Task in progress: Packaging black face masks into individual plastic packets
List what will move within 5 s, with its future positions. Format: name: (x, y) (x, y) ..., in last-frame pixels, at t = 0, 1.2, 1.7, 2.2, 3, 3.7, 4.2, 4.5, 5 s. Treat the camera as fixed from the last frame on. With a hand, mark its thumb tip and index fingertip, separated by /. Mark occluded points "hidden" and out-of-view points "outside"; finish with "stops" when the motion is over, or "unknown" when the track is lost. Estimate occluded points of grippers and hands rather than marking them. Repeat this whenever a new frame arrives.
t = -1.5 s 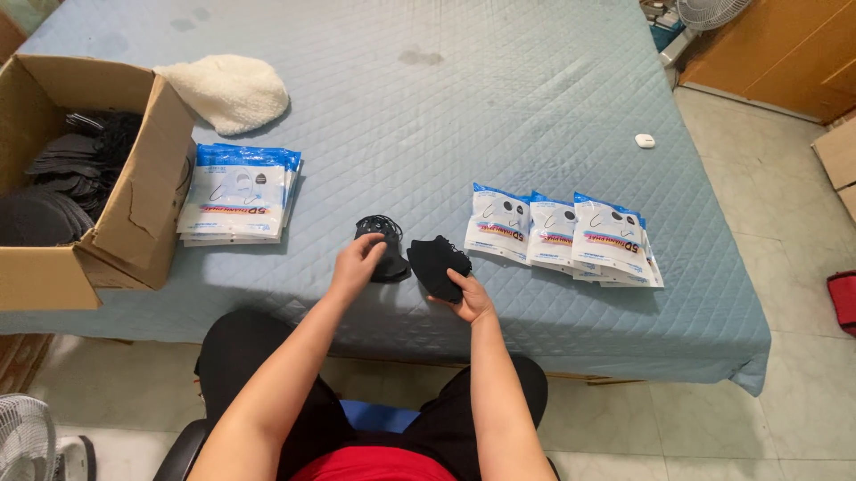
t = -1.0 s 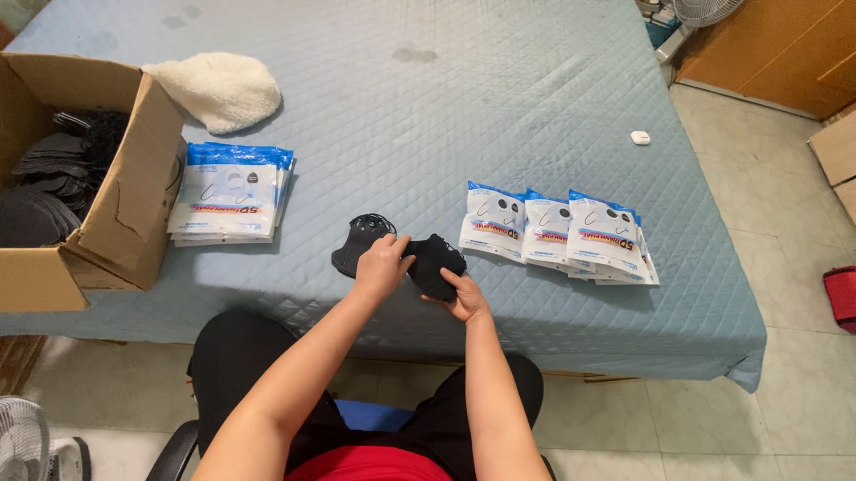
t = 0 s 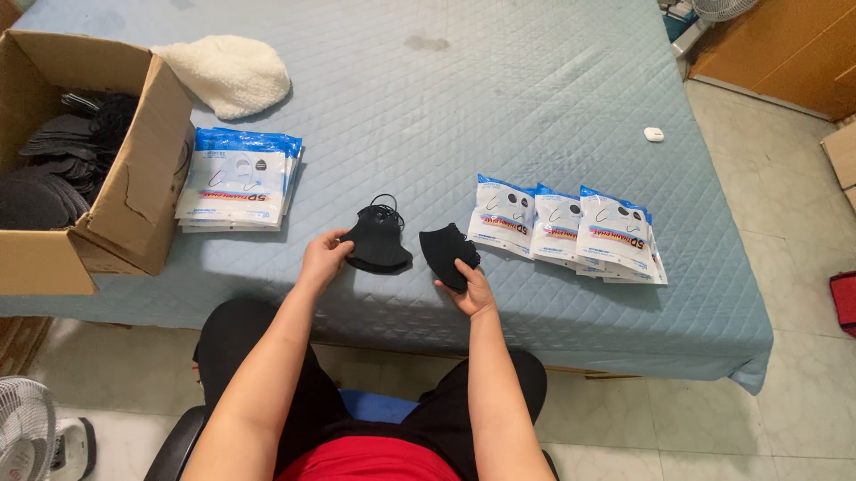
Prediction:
left hand: (352, 243)/(351, 232) (345, 244)/(347, 234) (344, 241)/(346, 231) (343, 242)/(347, 231) (337, 240)/(333, 233) (340, 242)/(333, 238) (338, 242)/(333, 234) (383, 226)/(383, 220) (412, 246)/(413, 239)

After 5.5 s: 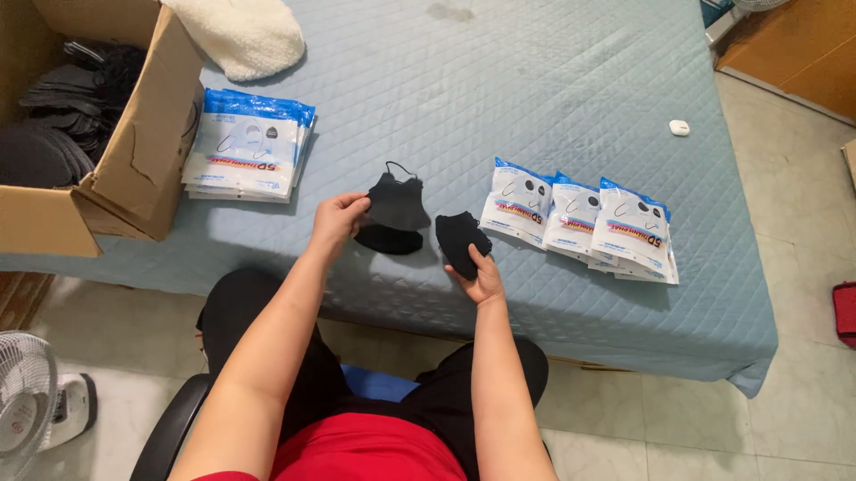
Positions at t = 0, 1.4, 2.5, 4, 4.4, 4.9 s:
black face mask: (396, 203) (388, 223) (386, 223) hidden hidden hidden
black face mask: hidden hidden hidden (404, 209) (385, 219) (384, 222)
left hand: (368, 201)/(369, 196) (359, 224)/(360, 214) (351, 212)/(353, 202) (376, 202)/(379, 191) (357, 225)/(357, 213) (355, 226)/(356, 214)

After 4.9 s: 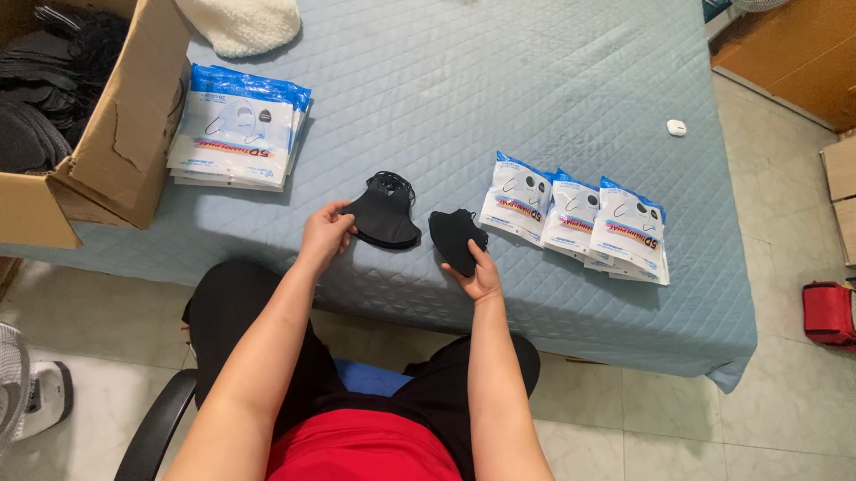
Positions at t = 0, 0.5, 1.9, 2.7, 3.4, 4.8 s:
bunch of black face masks: (456, 239) (453, 239) (451, 243) (454, 239) (455, 244) (410, 244)
black face mask: hidden hidden (451, 240) (382, 210) (383, 212) (395, 222)
left hand: (351, 217)/(352, 204) (350, 217)/(349, 203) (430, 226)/(428, 222) (357, 212)/(356, 201) (356, 215)/(357, 204) (376, 245)/(370, 196)
right hand: (469, 240)/(463, 233) (462, 244)/(459, 228) (454, 247)/(452, 234) (462, 242)/(458, 233) (468, 239)/(461, 234) (415, 244)/(411, 240)

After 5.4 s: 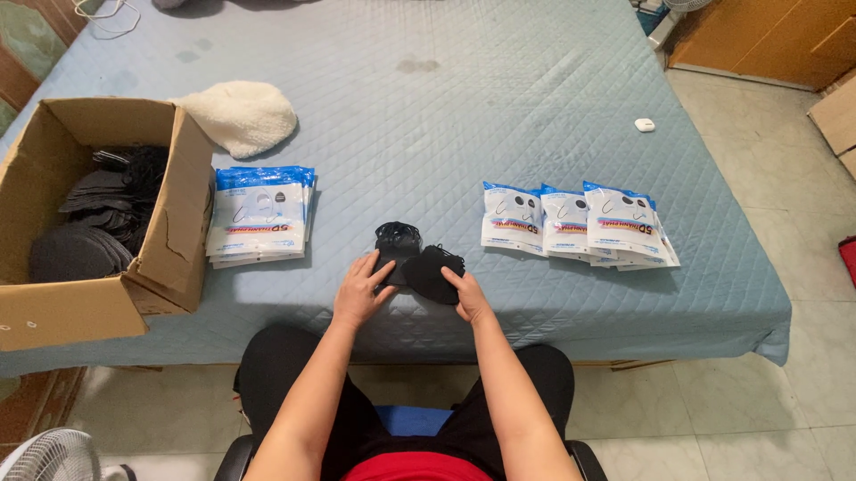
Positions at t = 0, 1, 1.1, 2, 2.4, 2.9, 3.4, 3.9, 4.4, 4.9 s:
bunch of black face masks: (432, 274) (450, 265) (450, 265) (455, 265) (446, 268) (441, 269) (464, 262) (456, 266) (447, 269) (449, 269)
black face mask: hidden hidden hidden hidden hidden hidden (392, 237) (392, 255) stops
left hand: (395, 285)/(396, 261) (396, 285)/(395, 260) (396, 285)/(395, 260) (393, 281)/(387, 252) (423, 265)/(417, 240) (409, 260)/(411, 258) (362, 244)/(364, 244) (367, 263)/(368, 256) stops
right hand: (438, 266)/(434, 261) (464, 257)/(452, 252) (466, 257)/(454, 253) (462, 262)/(456, 259) (448, 270)/(448, 260) (450, 263)/(446, 259) (480, 256)/(466, 257) (469, 261)/(459, 263) (457, 265)/(450, 265) (461, 263)/(452, 265)

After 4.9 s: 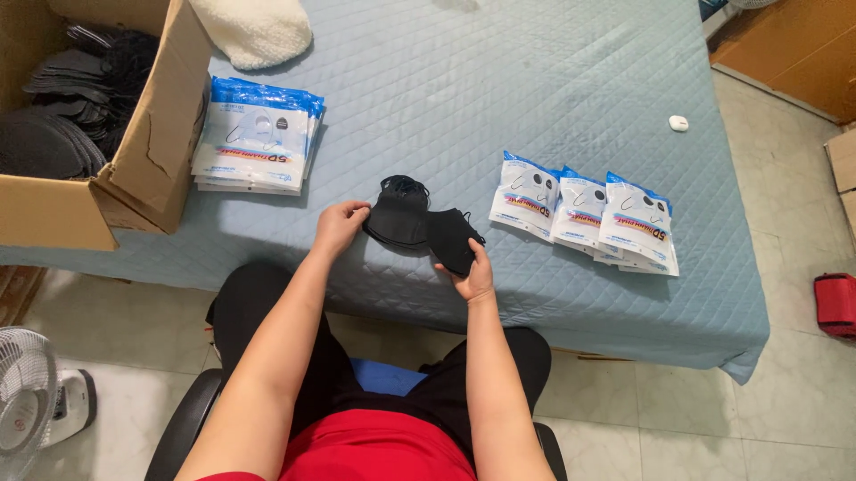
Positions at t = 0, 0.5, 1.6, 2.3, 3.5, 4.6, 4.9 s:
left hand: (366, 211)/(370, 205) (415, 222)/(411, 207) (372, 213)/(367, 206) (367, 216)/(362, 202) (374, 192)/(370, 189) (416, 218)/(411, 201) (420, 227)/(423, 215)
right hand: (468, 235)/(458, 235) (457, 238)/(453, 234) (484, 233)/(468, 230) (469, 234)/(457, 231) (474, 231)/(455, 232) (453, 236)/(453, 232) (448, 240)/(450, 234)

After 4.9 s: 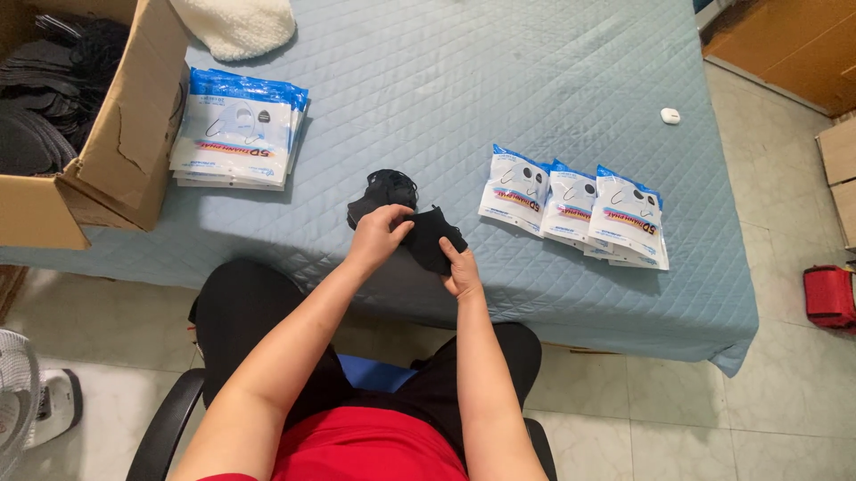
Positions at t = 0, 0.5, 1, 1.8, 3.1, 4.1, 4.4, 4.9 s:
bunch of black face masks: (435, 239) (448, 242) (448, 232) (436, 236) (451, 247) hidden hidden hidden
black face mask: (428, 235) (407, 210) (387, 212) (393, 212) hidden hidden hidden hidden
left hand: (410, 223)/(412, 211) (379, 196)/(381, 190) (355, 210)/(356, 201) (390, 211)/(390, 199) (360, 192)/(360, 188) (383, 239)/(367, 216) (379, 235)/(368, 208) (376, 237)/(362, 189)
right hand: (438, 236)/(440, 230) (453, 230)/(444, 231) (468, 230)/(450, 229) (445, 232)/(442, 229) (463, 242)/(461, 239) (395, 242)/(424, 226) (391, 237)/(413, 224) (383, 247)/(395, 226)

